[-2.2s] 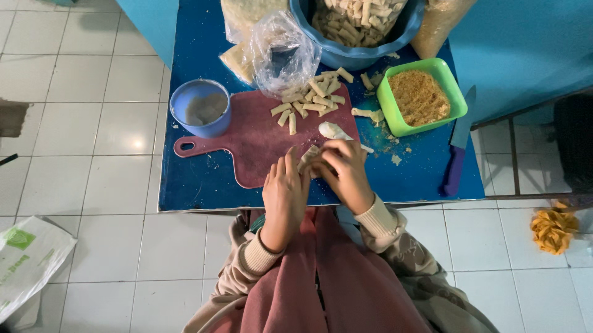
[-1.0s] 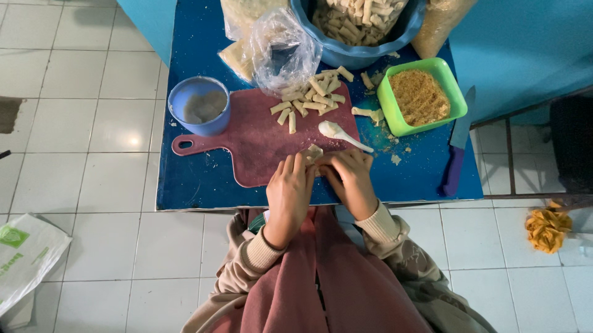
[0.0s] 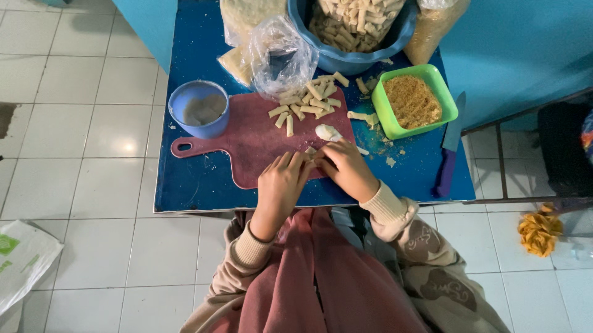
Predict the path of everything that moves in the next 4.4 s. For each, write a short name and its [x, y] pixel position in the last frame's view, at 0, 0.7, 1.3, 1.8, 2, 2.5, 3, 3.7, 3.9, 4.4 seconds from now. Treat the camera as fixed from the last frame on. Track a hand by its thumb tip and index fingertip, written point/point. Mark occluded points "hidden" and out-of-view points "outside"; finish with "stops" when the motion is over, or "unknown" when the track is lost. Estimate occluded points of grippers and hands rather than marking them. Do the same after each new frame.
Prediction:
left hand: [310, 163]/[303, 162] [306, 169]/[305, 157] [303, 157]/[305, 151] [301, 141]/[295, 117] [306, 128]/[306, 112] [289, 82]/[291, 67] [297, 80]/[296, 63] [315, 84]/[313, 69] [319, 82]/[320, 66] [320, 78]/[331, 70]
right hand: [318, 163]/[320, 158] [318, 169]/[313, 155] [318, 161]/[317, 155] [315, 158]/[311, 142] [310, 150]/[312, 137] [314, 126]/[314, 116] [356, 104]/[349, 94] [354, 81]/[353, 72] [349, 81]/[347, 72] [347, 78]/[343, 71]

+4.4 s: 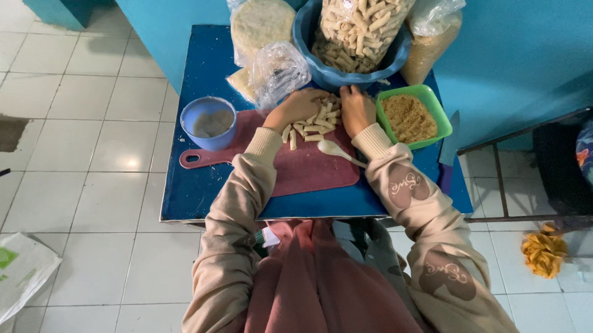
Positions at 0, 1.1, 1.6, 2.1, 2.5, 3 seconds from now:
bunch of small pastry rolls: [317, 118] [313, 120] [305, 120] [307, 120] [301, 117] [297, 117]
left hand: [322, 97]/[332, 90] [302, 146]/[294, 100] [297, 146]/[289, 100] [293, 154]/[288, 106] [303, 142]/[288, 105] [302, 145]/[299, 117]
right hand: [347, 97]/[343, 91] [331, 139]/[310, 98] [323, 137]/[307, 102] [320, 137]/[307, 100] [306, 135]/[285, 100] [300, 127]/[282, 104]

